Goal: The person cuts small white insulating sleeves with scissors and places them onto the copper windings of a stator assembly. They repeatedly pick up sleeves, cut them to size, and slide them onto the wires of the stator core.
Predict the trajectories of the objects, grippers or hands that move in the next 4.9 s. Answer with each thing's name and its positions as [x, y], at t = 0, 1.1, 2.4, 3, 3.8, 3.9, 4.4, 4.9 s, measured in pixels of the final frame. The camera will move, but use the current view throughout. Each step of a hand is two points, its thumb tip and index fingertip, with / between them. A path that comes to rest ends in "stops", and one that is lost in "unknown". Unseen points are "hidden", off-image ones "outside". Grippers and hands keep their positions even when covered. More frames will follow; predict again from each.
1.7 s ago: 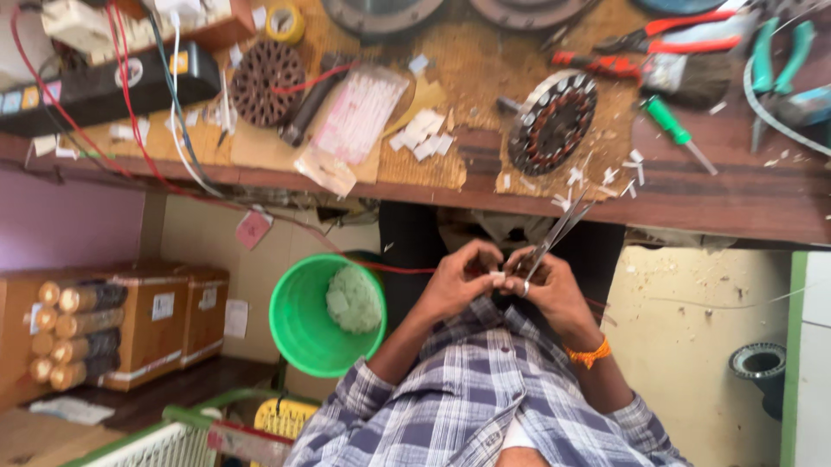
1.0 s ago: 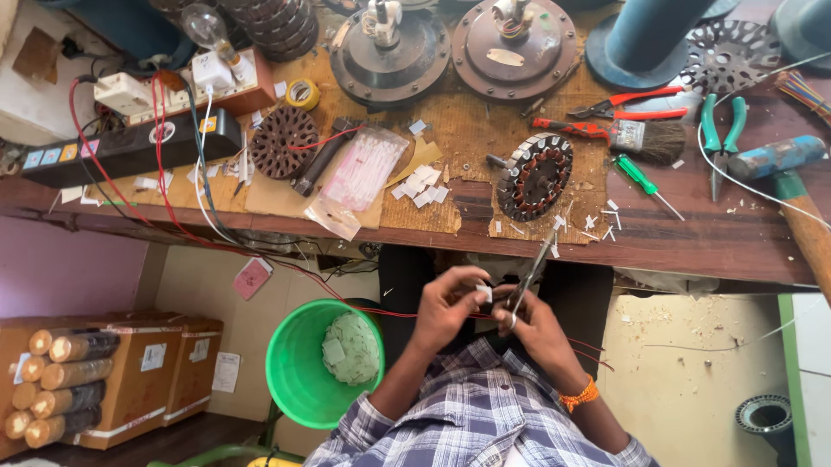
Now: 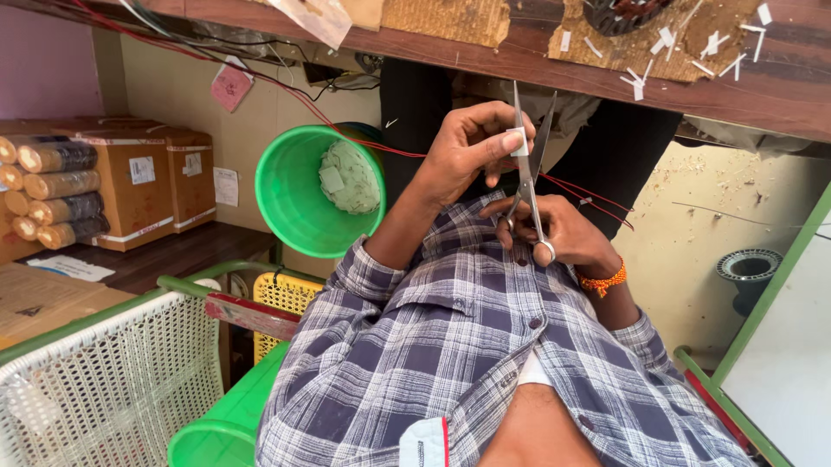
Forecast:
steel scissors: [526, 179] [505, 195] [815, 38] outside outside stops
small white insulating sleeve: [518, 141] [489, 161] [499, 133] [566, 161] [553, 135] [549, 139] [551, 127] [550, 149]
left hand: [515, 136]/[527, 131] [485, 154]/[489, 148] [495, 130]/[496, 126] [559, 159]/[569, 128] [550, 139]/[549, 129] [547, 137]/[545, 134] [546, 128]/[543, 125] [557, 164]/[537, 155]
right hand: [544, 259]/[489, 221] [518, 259]/[506, 239] [828, 100]/outside [801, 62]/outside [558, 140]/[555, 135] [555, 139]/[552, 133] [561, 125]/[561, 116] [547, 145]/[552, 139]

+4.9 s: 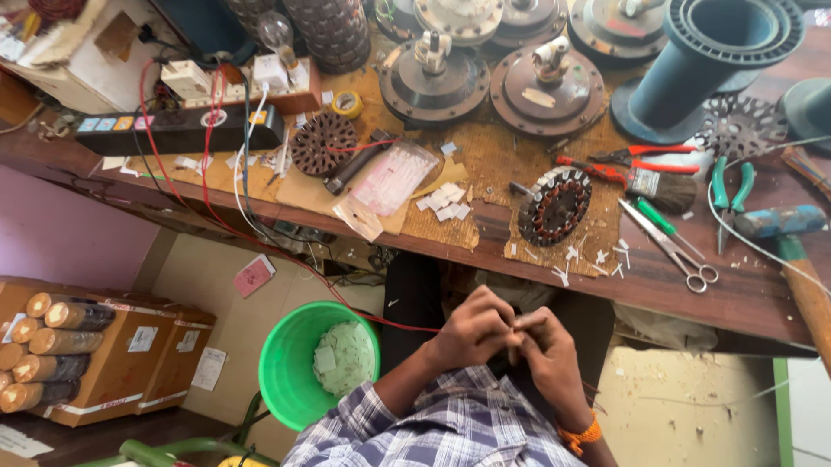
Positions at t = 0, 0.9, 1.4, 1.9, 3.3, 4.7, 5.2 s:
small white insulating sleeve: [514, 332] [556, 247] [554, 207] [557, 207] [564, 207] hidden hidden
left hand: [520, 341]/[504, 333] [533, 241]/[512, 205] [552, 225]/[545, 197] [557, 225]/[549, 194] [564, 235]/[553, 195] [456, 226]/[450, 211] [442, 229]/[438, 218]
right hand: [513, 332]/[516, 328] [560, 252]/[567, 252] [560, 203]/[567, 209] [560, 201]/[573, 206] [564, 204]/[575, 198] [574, 237]/[572, 230] [583, 239]/[583, 229]

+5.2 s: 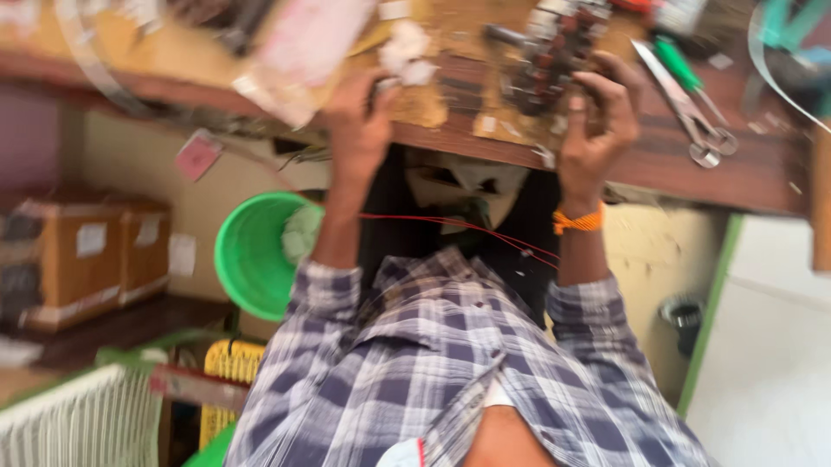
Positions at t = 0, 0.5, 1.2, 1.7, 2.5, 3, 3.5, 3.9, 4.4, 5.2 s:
steel scissors: [684, 106] [675, 110] [667, 206] [473, 222] [461, 225] [460, 228] [455, 235] [457, 238] [549, 211] [534, 210]
copper-wound stator with shaft: [561, 52] [524, 108] stops
small white insulating sleeve: [386, 84] [405, 133] [454, 170] [464, 186] [446, 188] [441, 191] [432, 201] [434, 206] [442, 197] [476, 228]
left hand: [393, 88]/[385, 72] [413, 129]/[410, 124] [446, 165]/[446, 160] [461, 183]/[472, 168] [441, 184]/[449, 181] [437, 186]/[447, 183] [425, 192]/[430, 186] [429, 198]/[433, 194] [447, 191]/[461, 177] [480, 231]/[481, 216]
right hand: [573, 93]/[574, 79] [685, 169]/[697, 150] [612, 233]/[624, 204] [488, 301]/[445, 272] [478, 298]/[450, 270] [475, 298]/[454, 275] [470, 301]/[461, 281] [476, 303]/[467, 282] [521, 262]/[507, 232] [485, 232]/[495, 218]

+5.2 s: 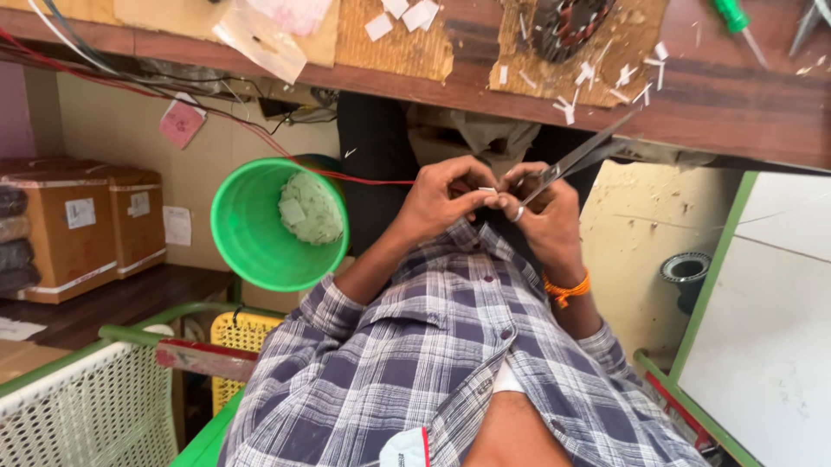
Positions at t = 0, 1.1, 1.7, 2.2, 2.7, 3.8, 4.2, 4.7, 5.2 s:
steel scissors: [556, 171] [504, 199] [482, 175] [484, 180] [475, 182] [473, 201] [587, 151] [681, 63] [689, 56]
small white insulating sleeve: [488, 192] [468, 171] [461, 126] [464, 129] [456, 139] [445, 170] [459, 165] [480, 172] [494, 152]
left hand: [493, 195]/[494, 178] [468, 177]/[459, 84] [460, 124]/[467, 121] [459, 133]/[469, 125] [455, 140]/[460, 136] [440, 169]/[443, 161] [445, 164]/[448, 154] [472, 173]/[474, 167] [488, 158]/[494, 120]
right hand: [497, 196]/[508, 180] [524, 274]/[479, 244] [497, 230]/[461, 215] [492, 245]/[463, 216] [481, 254]/[463, 228] [492, 269]/[484, 247] [550, 223]/[544, 194] [712, 124]/[717, 93] [495, 161]/[501, 141]

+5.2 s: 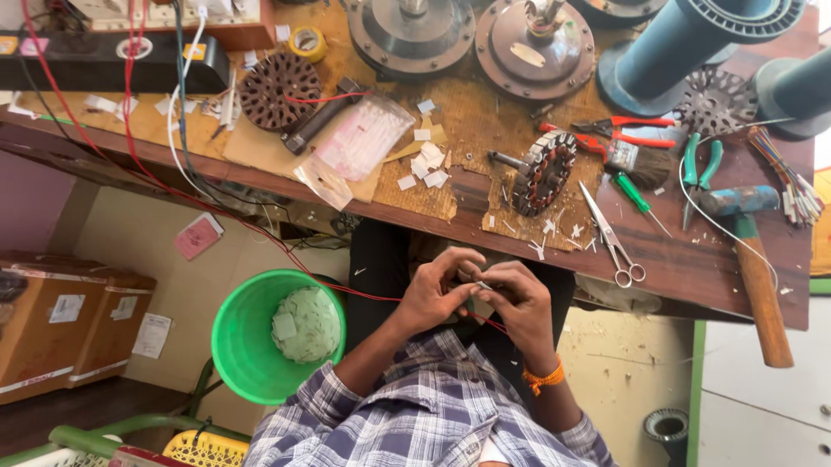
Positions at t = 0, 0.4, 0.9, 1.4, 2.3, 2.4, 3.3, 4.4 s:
small white insulating sleeve: [479, 285] [484, 287] [486, 302] [482, 278] [493, 300] [498, 293] [545, 230] [543, 169]
left hand: [475, 289]/[480, 262] [481, 291]/[478, 282] [481, 301]/[478, 298] [477, 279]/[471, 279] [498, 318]/[481, 305] [494, 307]/[469, 300] [515, 218]/[499, 177] [534, 201]/[525, 153]
right hand: [480, 292]/[484, 278] [490, 295]/[490, 290] [491, 306]/[490, 300] [488, 280]/[492, 272] [494, 298]/[497, 294] [491, 296]/[493, 290] [554, 238]/[557, 239] [546, 171]/[553, 167]

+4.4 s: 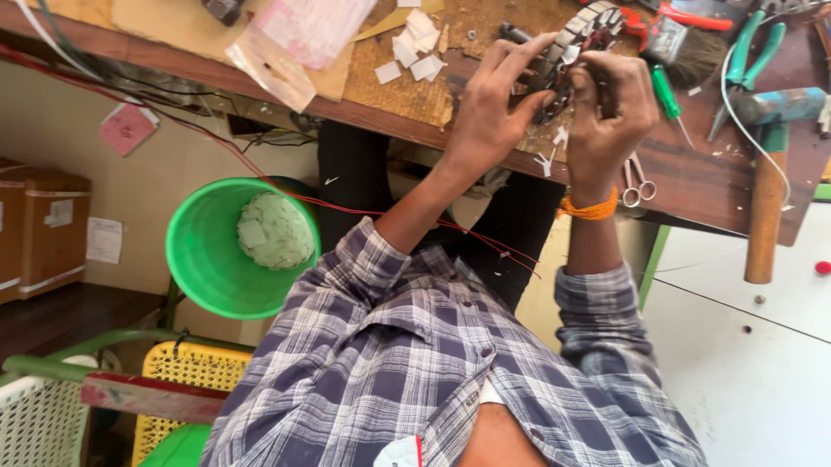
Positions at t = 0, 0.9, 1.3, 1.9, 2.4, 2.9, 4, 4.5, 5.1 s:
steel scissors: [632, 166] [632, 166] [632, 166] [632, 166] [632, 166] [632, 166] [615, 146] [610, 147] [583, 206]
copper-wound stator with shaft: [571, 58] [561, 75] [542, 112] [565, 88] [566, 72] [556, 79] [551, 106] stops
small white insulating sleeve: hidden hidden hidden hidden hidden hidden [375, 136] [353, 134] [441, 189]
left hand: [551, 99]/[552, 30] [543, 98]/[534, 51] [533, 103]/[518, 84] [530, 100]/[529, 50] [520, 105]/[513, 51] [518, 107]/[506, 59] [373, 139]/[378, 126] [357, 131]/[354, 130] [438, 188]/[440, 184]
right hand: [576, 59]/[585, 52] [497, 356]/[476, 325] [518, 370]/[510, 386] [657, 390]/[646, 438] [646, 420]/[617, 448] outside [636, 199]/[635, 196] [620, 192]/[633, 189] [548, 233]/[557, 206]

